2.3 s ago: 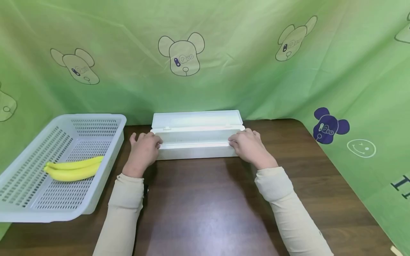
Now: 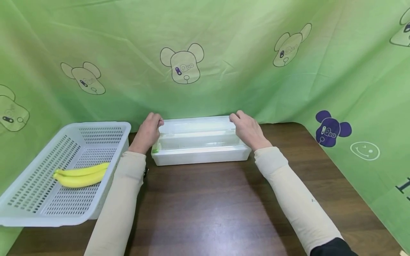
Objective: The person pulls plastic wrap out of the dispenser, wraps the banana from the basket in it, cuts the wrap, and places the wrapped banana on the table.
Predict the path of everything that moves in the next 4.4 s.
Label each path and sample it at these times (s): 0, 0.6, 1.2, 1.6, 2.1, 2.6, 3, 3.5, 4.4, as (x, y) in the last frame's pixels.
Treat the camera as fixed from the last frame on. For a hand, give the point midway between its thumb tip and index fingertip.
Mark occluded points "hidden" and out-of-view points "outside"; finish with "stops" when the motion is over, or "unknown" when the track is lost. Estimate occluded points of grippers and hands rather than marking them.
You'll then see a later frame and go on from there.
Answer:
clear plastic wrap: (197, 129) (198, 130) (200, 130) (202, 132) (201, 131) (200, 130) (200, 130) (199, 128) (200, 120)
left hand: (172, 124) (171, 124) (181, 125) (184, 139) (176, 133) (176, 126) (176, 127) (174, 121) (170, 108)
right hand: (248, 121) (244, 120) (242, 120) (243, 119) (242, 119) (243, 122) (244, 121) (246, 116) (249, 102)

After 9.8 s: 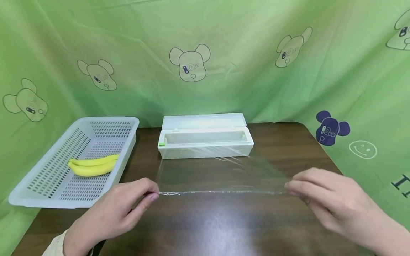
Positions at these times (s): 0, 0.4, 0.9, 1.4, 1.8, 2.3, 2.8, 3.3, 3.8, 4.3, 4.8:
clear plastic wrap: (217, 174) (213, 187) (210, 190) (208, 185) (208, 185) (207, 186) (208, 191) stops
left hand: (168, 198) (162, 211) (160, 213) (163, 208) (172, 206) (179, 215) (179, 194) (192, 167) (186, 164) (160, 136) (104, 114)
right hand: (306, 189) (292, 223) (287, 226) (274, 214) (264, 209) (255, 216) (260, 205) (255, 147) (253, 141) stops

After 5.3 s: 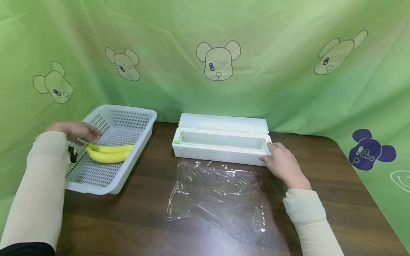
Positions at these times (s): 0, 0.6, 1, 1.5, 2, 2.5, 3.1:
bunch of yellow bananas: (110, 153) (113, 147) (118, 140) (126, 136) (127, 138) (128, 131) (135, 120)
left hand: (109, 139) (110, 141) (121, 129) (135, 124) (137, 125) (132, 116) (133, 101)

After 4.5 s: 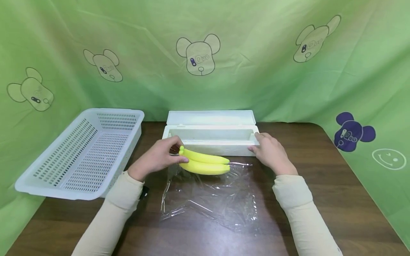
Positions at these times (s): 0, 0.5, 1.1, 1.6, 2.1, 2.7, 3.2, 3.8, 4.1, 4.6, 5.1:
clear plastic wrap: (209, 191) (209, 191) (209, 191) (209, 191) (209, 189) (209, 187) (209, 186) (209, 180) (209, 176) (210, 171) (211, 171)
bunch of yellow bananas: (204, 164) (211, 173) (208, 174) (204, 178) stops
left hand: (195, 157) (203, 168) (202, 169) (194, 169) (180, 218) (174, 207) (173, 210) (176, 201) (180, 192) (185, 169) (189, 167)
right hand: (264, 139) (264, 139) (264, 139) (264, 154) (249, 231) (256, 220) (263, 216) (271, 204) (273, 191) (267, 169) (260, 169)

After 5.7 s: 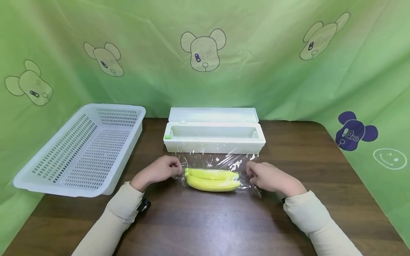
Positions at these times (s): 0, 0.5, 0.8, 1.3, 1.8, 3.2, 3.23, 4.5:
clear plastic wrap: (213, 170) (214, 169) (214, 169) (215, 169) (214, 169) (215, 167) (215, 167) (212, 156)
bunch of yellow bananas: (212, 180) (213, 180) (212, 180) (214, 180) (213, 181) (214, 181) (214, 182) (211, 162)
left hand: (190, 172) (189, 167) (191, 165) (194, 170) (189, 163) (205, 167) (205, 167) (200, 152)
right hand: (262, 178) (266, 175) (265, 174) (261, 181) (266, 170) (240, 182) (240, 181) (244, 152)

